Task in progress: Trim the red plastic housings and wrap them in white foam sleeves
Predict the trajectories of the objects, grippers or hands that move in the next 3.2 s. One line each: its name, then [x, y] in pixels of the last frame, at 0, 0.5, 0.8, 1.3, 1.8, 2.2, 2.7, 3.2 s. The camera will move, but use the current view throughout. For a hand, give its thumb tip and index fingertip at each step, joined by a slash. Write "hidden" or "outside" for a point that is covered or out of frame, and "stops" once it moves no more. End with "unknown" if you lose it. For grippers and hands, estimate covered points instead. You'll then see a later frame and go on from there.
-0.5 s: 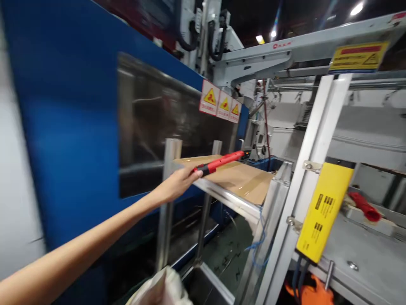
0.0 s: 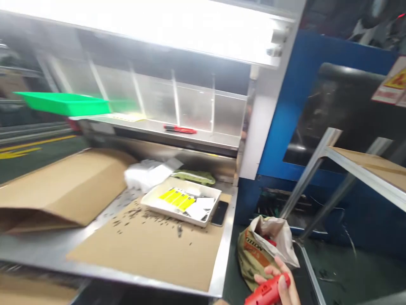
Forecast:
red plastic housing with black grip: [285, 206] [152, 276] [129, 236] [132, 217] [124, 218] [138, 207] [138, 207] [136, 195]

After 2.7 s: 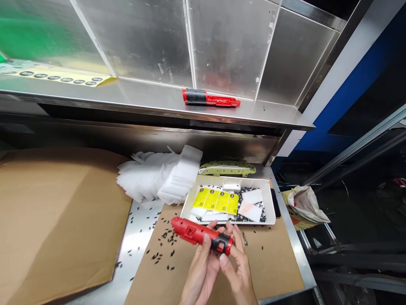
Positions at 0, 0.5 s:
red plastic housing with black grip: [202, 236] [193, 222]
right hand: [221, 256]/[217, 236] [253, 241]/[249, 230]

